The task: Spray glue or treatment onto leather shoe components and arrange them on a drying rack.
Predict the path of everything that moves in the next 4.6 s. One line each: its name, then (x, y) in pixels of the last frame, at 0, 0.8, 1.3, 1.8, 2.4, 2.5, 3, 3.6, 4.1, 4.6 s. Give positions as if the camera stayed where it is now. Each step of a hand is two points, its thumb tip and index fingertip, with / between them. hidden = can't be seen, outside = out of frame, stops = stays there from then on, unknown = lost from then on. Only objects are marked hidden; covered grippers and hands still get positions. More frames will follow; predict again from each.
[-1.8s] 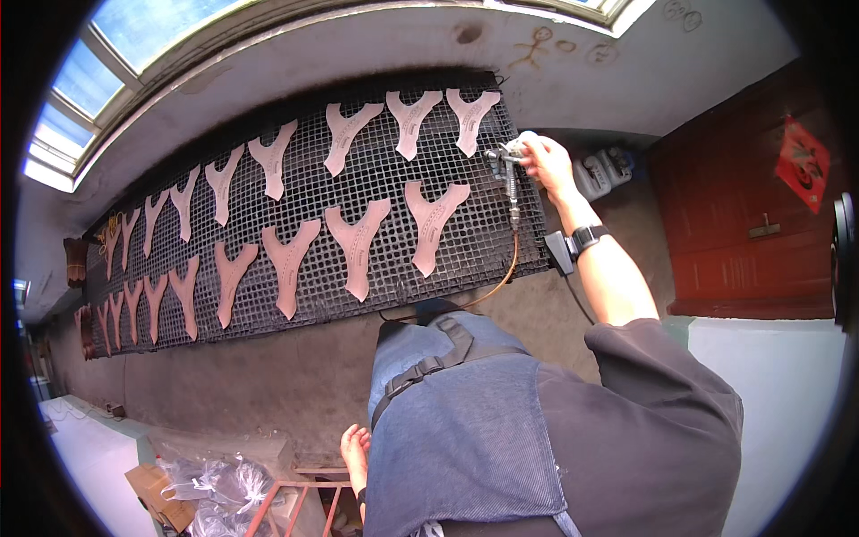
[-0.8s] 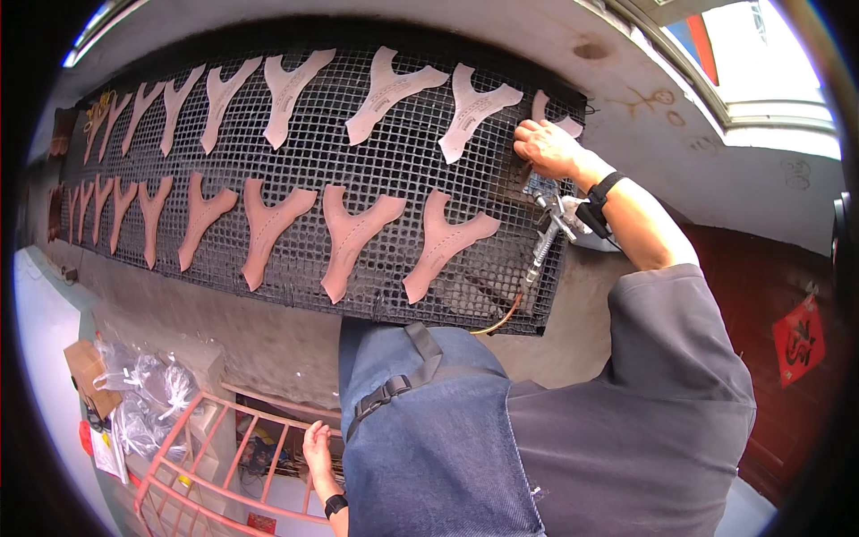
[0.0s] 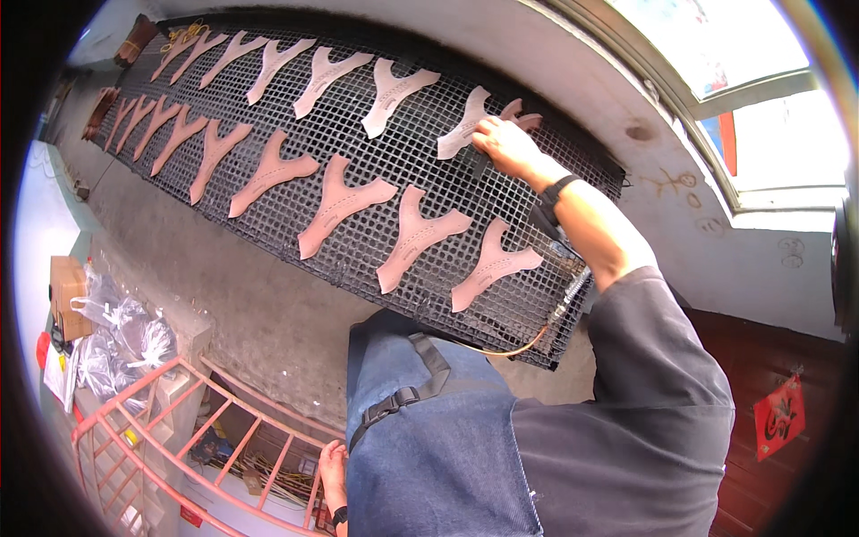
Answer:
Y-shaped leather piece: (515, 121) (496, 128) (424, 83) (345, 69) (303, 53) (307, 54) (244, 54) (201, 41) (195, 49) (135, 56)
left hand: (339, 448)/(337, 438) (342, 455)/(340, 448) (297, 441)/(297, 434) (289, 446)/(289, 439) (206, 408)/(207, 402) (201, 404)/(204, 398) (164, 366)/(169, 362) (176, 367)/(179, 364) (139, 342)/(142, 340) (116, 301)/(121, 298)
right hand: (487, 150)/(482, 147) (461, 140)/(452, 131) (408, 118)/(398, 110) (339, 101)/(326, 92) (291, 85)/(287, 78) (295, 84)/(293, 79) (247, 71)/(240, 61) (196, 63)/(192, 59) (194, 66)/(192, 60) (136, 75)/(138, 62)

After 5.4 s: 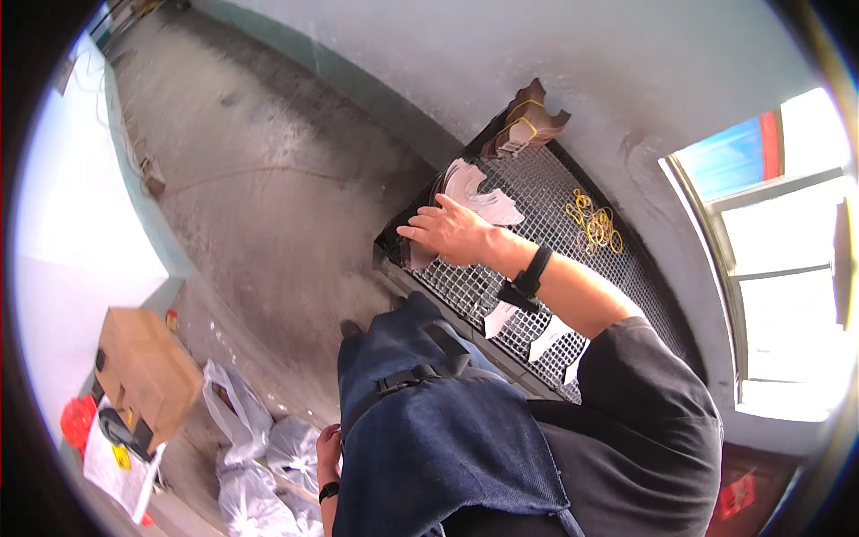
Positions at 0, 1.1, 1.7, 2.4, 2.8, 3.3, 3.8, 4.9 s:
Y-shaped leather piece: (463, 204) (443, 210) (460, 218) stops
yellow rubber band: (523, 126) (523, 126) (518, 130) (513, 159) (509, 176) (528, 221) hidden hidden
left hand: (337, 432)/(337, 422) (409, 272)/(413, 208) (431, 228)/(429, 181) (517, 139)/(516, 129) (515, 133)/(512, 126) (511, 141)/(524, 137) (513, 167)/(529, 151) (514, 120)/(508, 122)
right hand: (440, 251)/(403, 226) (456, 241)/(463, 215) (512, 150)/(518, 143) (508, 140)/(505, 138) (490, 208)/(487, 210) (517, 223)/(508, 232) (589, 212)/(608, 208) (512, 150)/(529, 122)

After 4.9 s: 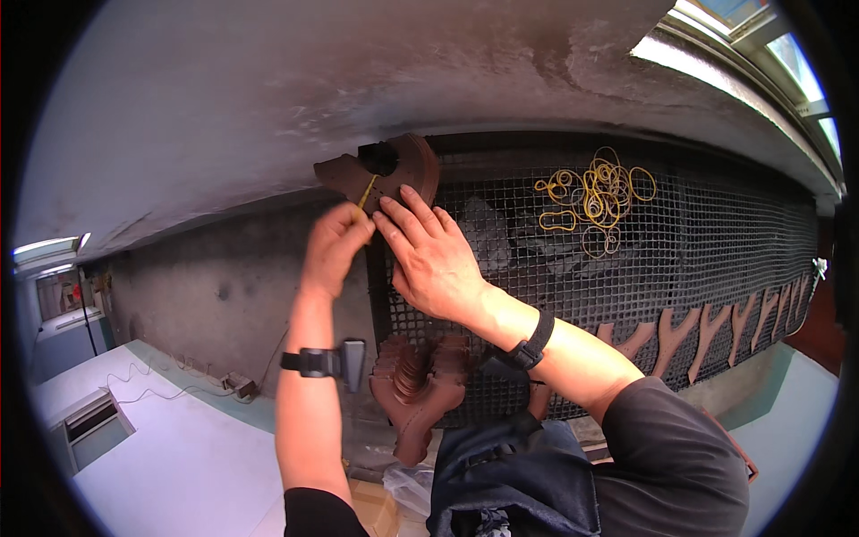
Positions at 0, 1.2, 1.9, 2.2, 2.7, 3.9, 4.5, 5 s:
yellow rubber band: (366, 192) (528, 313) hidden hidden hidden hidden hidden hidden
stack of brown leather pieces: (389, 177) (389, 177) (389, 177) (389, 177) (389, 177) (392, 175) (329, 156) (678, 403)
left hand: (369, 221)/(366, 233) (481, 335)/(482, 299) (391, 457)/(389, 443) (436, 469)/(436, 460) (416, 419)/(373, 403) (398, 211)/(340, 162) (345, 216)/(287, 181) (581, 430)/(629, 466)
right hand: (403, 267)/(382, 213) (540, 295)/(525, 298) (573, 378)/(567, 369) (571, 431)/(571, 419) (592, 433)/(593, 420) (616, 429)/(618, 419) (639, 411)/(641, 398) (683, 428)/(766, 339)

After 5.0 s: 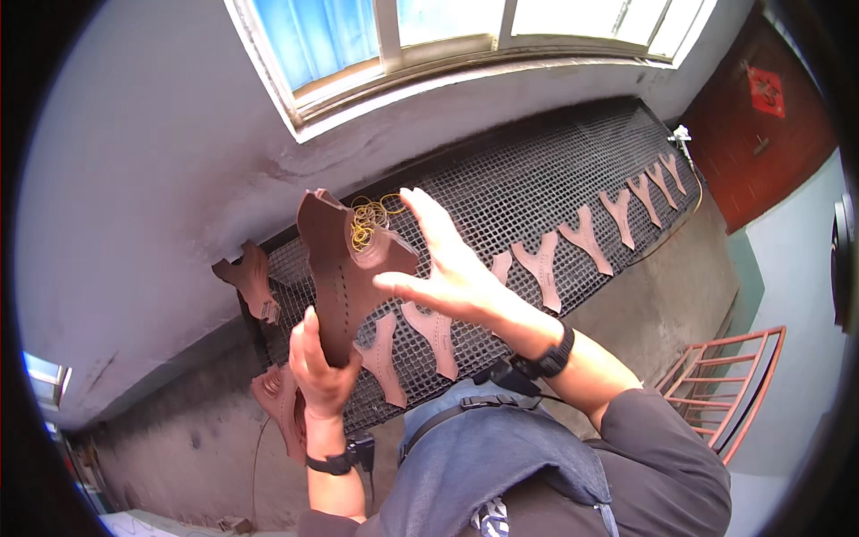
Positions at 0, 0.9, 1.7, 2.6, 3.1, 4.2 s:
stack of brown leather pieces: (345, 268) (387, 329) (436, 400) (485, 339) (394, 257) (367, 336)
left hand: (345, 344)/(311, 309) (416, 360)/(384, 327) (446, 377)/(453, 348) (462, 325)/(440, 317) (373, 254)/(377, 241) (388, 347)/(387, 323)
right hand: (384, 288)/(411, 192) (421, 312)/(405, 284) (513, 366)/(441, 282) (462, 273)/(415, 246) (440, 293)/(416, 261) (405, 352)/(402, 344)

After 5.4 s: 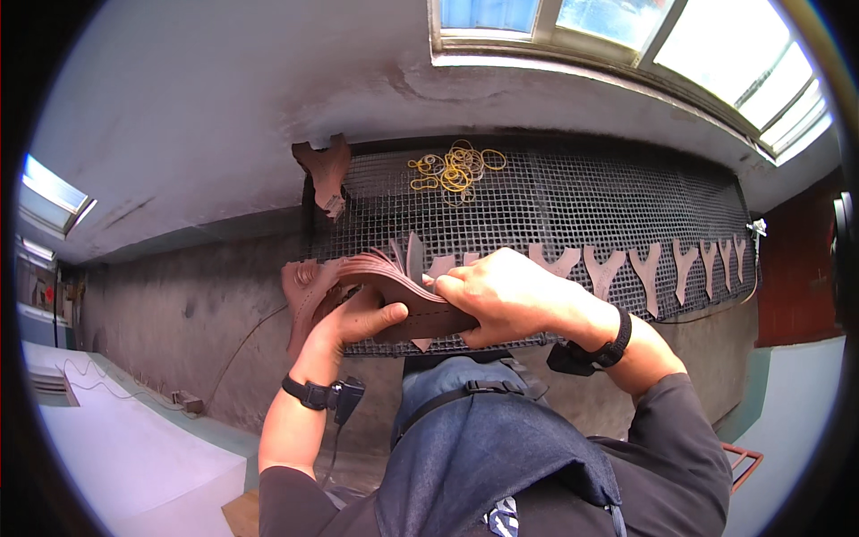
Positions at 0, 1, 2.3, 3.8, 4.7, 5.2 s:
stack of brown leather pieces: (396, 293) (408, 267) (429, 254) (381, 242) (219, 402) (240, 408)
small bunch of leather pieces: hidden hidden hidden hidden (429, 185) (482, 184)
left hand: (406, 316)/(416, 283) (341, 229)/(406, 230) (430, 241)/(401, 211) (394, 268)/(397, 251) (231, 412)/(224, 390) (253, 417)/(243, 394)
right hand: (471, 329)/(461, 296) (429, 257)/(431, 236) (433, 305)/(415, 267) (411, 264)/(411, 250) (426, 193)/(434, 192) (474, 197)/(486, 198)

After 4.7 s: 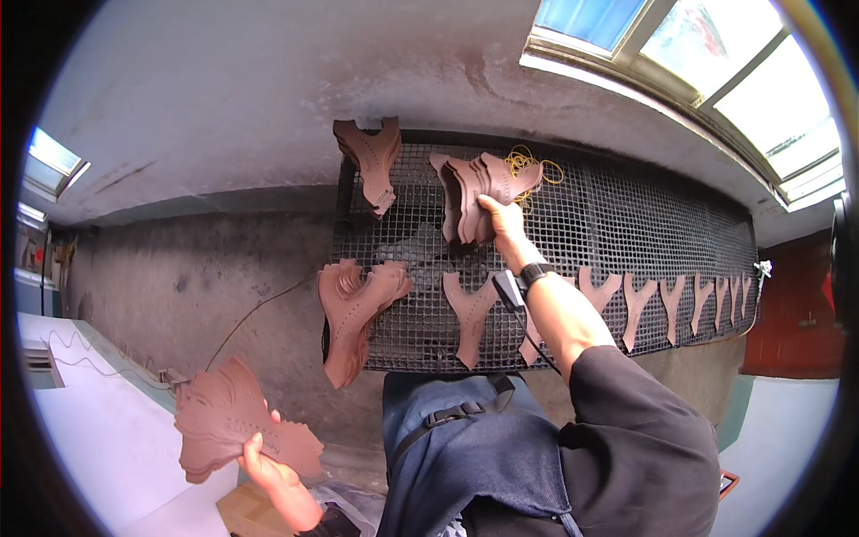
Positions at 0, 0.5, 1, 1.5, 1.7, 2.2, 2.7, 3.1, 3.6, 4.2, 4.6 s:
stack of brown leather pieces: (239, 423) (269, 435) (340, 475) (357, 506) (403, 519) (504, 533) (603, 508) (609, 480) (624, 456) (626, 453) (624, 449)
small bunch of leather pieces: (481, 188) (530, 192) (581, 198) (622, 203) (623, 204) (628, 196) (649, 204) (668, 214) (663, 215) (663, 217) (674, 223)
left hand: (255, 437)/(242, 407) (289, 447)/(269, 415) (365, 481)/(341, 450) (376, 505)/(369, 495) (414, 515)/(401, 504) outside/(503, 533) (621, 502)/(589, 504) (621, 471)/(594, 464) (637, 453)/(612, 441) (640, 450)/(613, 439) (638, 446)/(610, 437)
right hand: (479, 197)/(484, 196) (522, 206)/(531, 208) (575, 209)/(580, 207) (614, 215)/(619, 216) (620, 218)/(626, 216) (628, 203)/(624, 200) (649, 213)/(645, 213) (666, 222)/(662, 228) (669, 226)/(665, 230) (664, 229)/(662, 230) (678, 232)/(673, 232)

